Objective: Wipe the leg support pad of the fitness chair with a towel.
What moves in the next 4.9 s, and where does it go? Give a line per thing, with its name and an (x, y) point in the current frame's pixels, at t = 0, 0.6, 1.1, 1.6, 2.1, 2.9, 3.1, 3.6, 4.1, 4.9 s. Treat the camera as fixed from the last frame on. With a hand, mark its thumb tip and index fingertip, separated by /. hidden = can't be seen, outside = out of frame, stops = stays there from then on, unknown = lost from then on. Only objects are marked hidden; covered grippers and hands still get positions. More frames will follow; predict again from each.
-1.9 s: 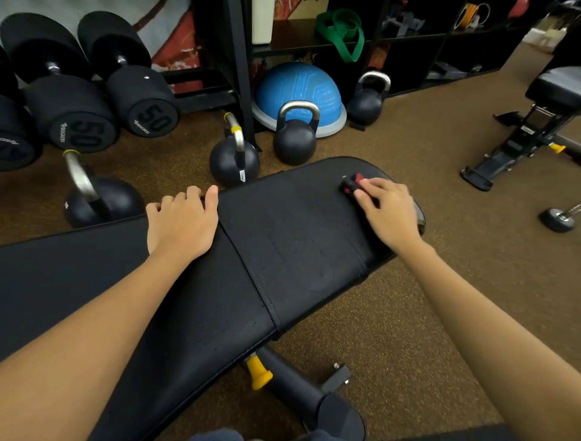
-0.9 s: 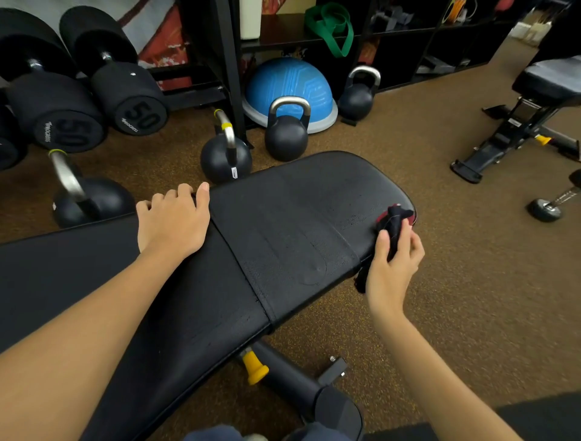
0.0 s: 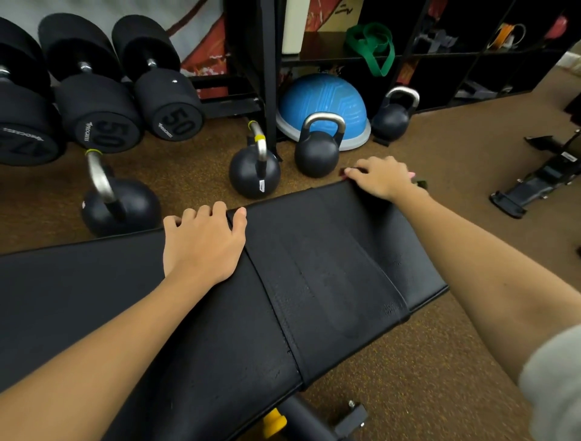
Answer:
black, red and pink towel: (418, 184) (345, 186) (294, 204) (152, 246) (207, 211) (186, 287) (224, 306) outside (194, 383) outside
left hand: (240, 210)/(222, 216) (243, 205)/(227, 214) (191, 209)/(188, 198) outside outside outside outside outside outside unknown
right hand: (346, 168)/(351, 171) (299, 183)/(311, 187) (247, 194)/(258, 200) (98, 249)/(114, 236) (182, 229)/(202, 208) (182, 308)/(198, 274) (220, 328)/(242, 303) outside (176, 414)/(206, 371) outside/(136, 432)

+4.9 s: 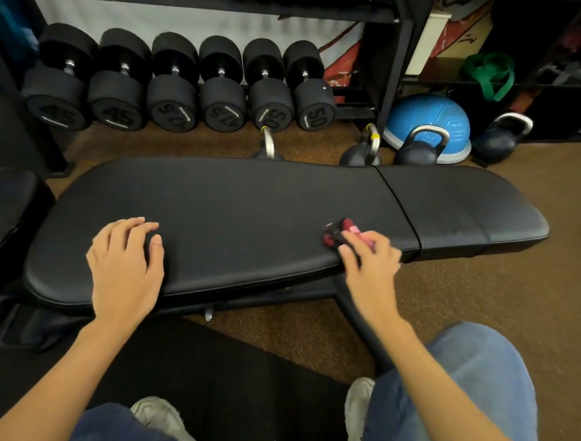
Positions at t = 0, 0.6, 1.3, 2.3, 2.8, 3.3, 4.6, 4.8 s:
black, red and pink towel: (345, 236) (371, 203) (294, 257) (255, 277) (398, 236) (218, 257) (278, 244) (395, 239)
right hand: (342, 246)/(343, 235) (373, 207)/(367, 199) (300, 263)/(293, 247) (252, 295)/(241, 278) (395, 230)/(399, 215) (221, 258)/(218, 233) (281, 239)/(276, 217) (398, 225)/(401, 209)

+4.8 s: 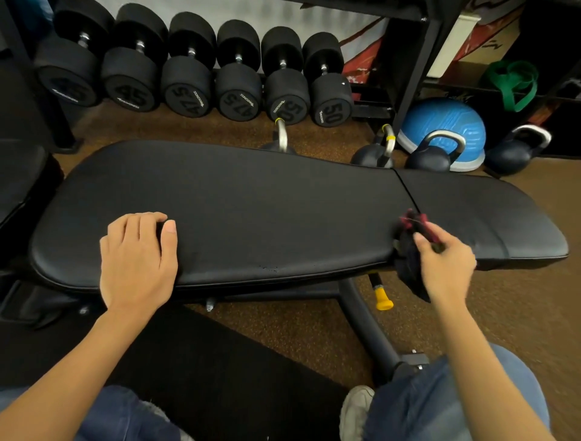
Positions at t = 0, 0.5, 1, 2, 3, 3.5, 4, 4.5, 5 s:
black, red and pink towel: (414, 248) (239, 271) (354, 259) (240, 252) (231, 273) (303, 265) (218, 295) (201, 279) (236, 303)
left hand: (167, 221)/(164, 221) (167, 222)/(163, 223) (168, 222)/(172, 216) (21, 249)/(19, 233) (74, 248)/(70, 232) (155, 252)/(146, 231) (103, 257)/(89, 235) (81, 234)/(54, 220) (67, 227)/(41, 221)
right hand: (418, 234)/(422, 218) (243, 268)/(248, 241) (359, 259)/(362, 235) (244, 248)/(242, 221) (242, 279)/(240, 248) (307, 276)/(316, 247) (219, 303)/(193, 293) (207, 291)/(189, 266) (268, 324)/(215, 311)

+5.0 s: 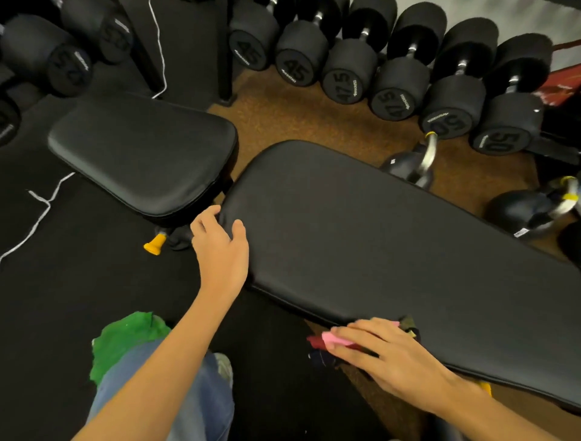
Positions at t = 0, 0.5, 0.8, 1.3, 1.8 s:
black, red and pink towel: (345, 344) (201, 237) (130, 149) (90, 145) (8, 310)
left hand: (236, 221)/(218, 206) (159, 206)/(166, 198) (104, 132)/(115, 145) (51, 130)/(55, 122) (26, 292)/(49, 294)
right hand: (368, 377)/(326, 344) (204, 256)/(181, 229) (121, 155)/(131, 123) (116, 137)/(109, 135) (25, 331)/(18, 324)

